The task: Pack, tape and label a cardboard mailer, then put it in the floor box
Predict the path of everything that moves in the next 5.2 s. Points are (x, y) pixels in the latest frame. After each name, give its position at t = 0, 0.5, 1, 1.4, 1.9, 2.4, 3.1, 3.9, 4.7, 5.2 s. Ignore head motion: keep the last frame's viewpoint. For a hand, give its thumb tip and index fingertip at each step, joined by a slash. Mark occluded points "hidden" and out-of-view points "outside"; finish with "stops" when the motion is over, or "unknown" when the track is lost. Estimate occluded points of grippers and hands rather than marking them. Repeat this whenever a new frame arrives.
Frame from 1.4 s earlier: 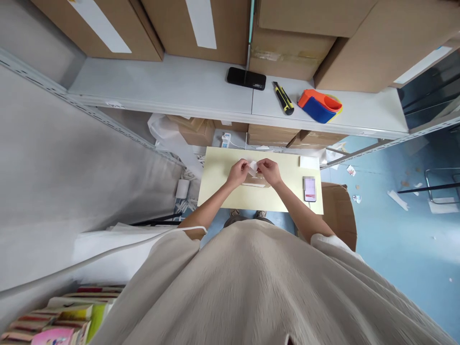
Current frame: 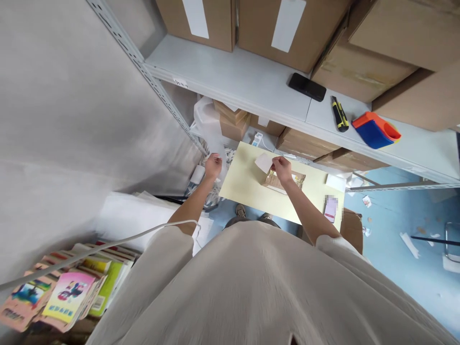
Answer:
small cardboard mailer: (287, 181) (287, 181) (287, 181) (287, 181) (287, 181) (287, 181) (287, 181) (303, 185) (401, 269) (399, 266)
white adhesive label: (264, 163) (280, 169) (288, 169) (284, 173) (284, 175) (283, 176) (283, 175) (299, 180) (384, 256) (384, 258)
left hand: (220, 160)/(221, 157) (270, 160)/(267, 163) (275, 169)/(275, 163) (271, 173)/(274, 168) (272, 175)/(276, 171) (274, 175)/(278, 171) (276, 185)/(277, 168) (282, 186)/(288, 172) (362, 248)/(374, 242) (370, 244)/(386, 247)
right hand: (272, 158)/(273, 162) (287, 168)/(285, 171) (302, 176)/(297, 176) (294, 182)/(291, 181) (293, 184)/(289, 184) (291, 183)/(289, 181) (286, 186)/(293, 174) (305, 199)/(313, 187) (374, 271)/(407, 273) (364, 266)/(401, 280)

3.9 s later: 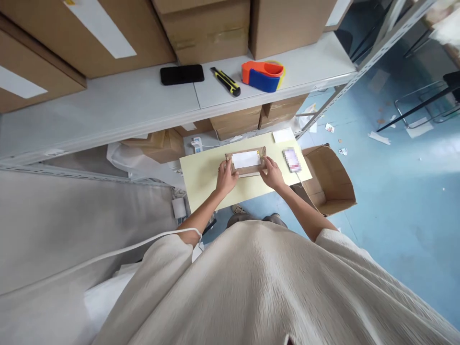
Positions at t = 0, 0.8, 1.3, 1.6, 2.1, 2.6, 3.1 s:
small cardboard mailer: (247, 163) (354, 174) (358, 171) (355, 167) (343, 164) (312, 166) (298, 161)
white adhesive label: (246, 159) (347, 170) (353, 170) (350, 168) (339, 166) (310, 166) (296, 162)
left hand: (236, 174)/(232, 158) (328, 177)/(334, 165) (336, 168)/(348, 161) (334, 163)/(347, 158) (331, 161)/(334, 156) (307, 164)/(307, 160) (295, 159)/(294, 157)
right hand: (261, 170)/(261, 156) (349, 188)/(371, 171) (343, 187)/(375, 177) (341, 184)/(365, 174) (334, 177)/(347, 171) (306, 175)/(313, 171) (292, 170)/(297, 168)

